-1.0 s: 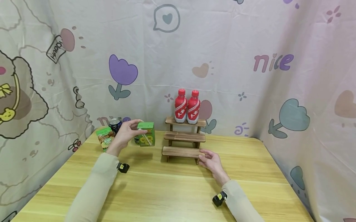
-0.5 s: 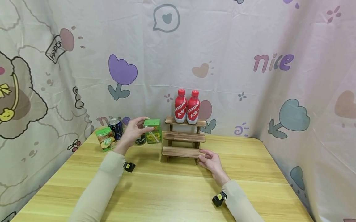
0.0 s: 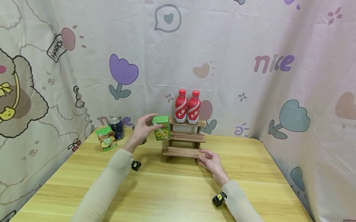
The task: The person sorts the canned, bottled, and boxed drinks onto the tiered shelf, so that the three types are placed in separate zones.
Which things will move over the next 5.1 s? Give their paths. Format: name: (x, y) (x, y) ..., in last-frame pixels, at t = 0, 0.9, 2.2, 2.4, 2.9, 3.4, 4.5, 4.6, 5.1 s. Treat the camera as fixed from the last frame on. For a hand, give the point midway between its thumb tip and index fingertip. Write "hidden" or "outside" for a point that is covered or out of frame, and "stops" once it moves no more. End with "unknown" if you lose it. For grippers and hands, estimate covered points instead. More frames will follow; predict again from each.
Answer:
green drink carton with white straw: (162, 128) (174, 127) (181, 127) (182, 127) (186, 127) (190, 127) stops
left hand: (156, 121) (169, 121) (178, 120) (179, 120) (182, 121) (186, 120) stops

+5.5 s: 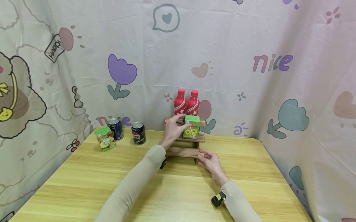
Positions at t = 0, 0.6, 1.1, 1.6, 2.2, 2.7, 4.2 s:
left hand: (185, 120) (178, 121) (168, 123) (155, 127) (141, 132) (124, 131) (94, 133)

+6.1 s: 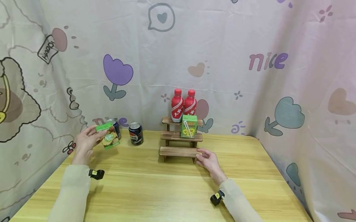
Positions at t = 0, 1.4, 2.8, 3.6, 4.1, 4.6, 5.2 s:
green and orange drink carton: (108, 135) (135, 127) (165, 126) (172, 126) stops
left hand: (96, 127) (127, 120) (159, 119) (167, 119) stops

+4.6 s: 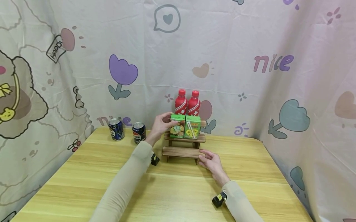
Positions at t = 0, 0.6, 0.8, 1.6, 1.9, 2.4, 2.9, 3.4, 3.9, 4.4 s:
left hand: (173, 118) (172, 118) (170, 117) (155, 121) (148, 124) (136, 128) (132, 129) (132, 127) (133, 128) (134, 130)

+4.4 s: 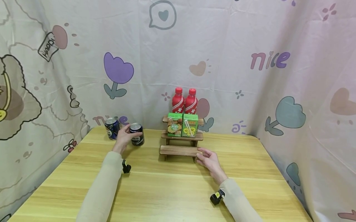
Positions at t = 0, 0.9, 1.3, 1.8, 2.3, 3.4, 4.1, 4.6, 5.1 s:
dark blue Pepsi can: (137, 134) (144, 135) (148, 137) (154, 138) (161, 140) (177, 143) (185, 143) (187, 143) (189, 143)
left hand: (131, 129) (140, 128) (143, 129) (150, 131) (158, 133) (176, 137) (184, 138) (186, 137) (188, 137)

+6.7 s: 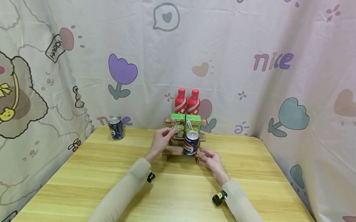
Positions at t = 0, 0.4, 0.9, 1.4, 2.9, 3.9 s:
left hand: (172, 132) (162, 130) (152, 134) (138, 133) (106, 125) (110, 124)

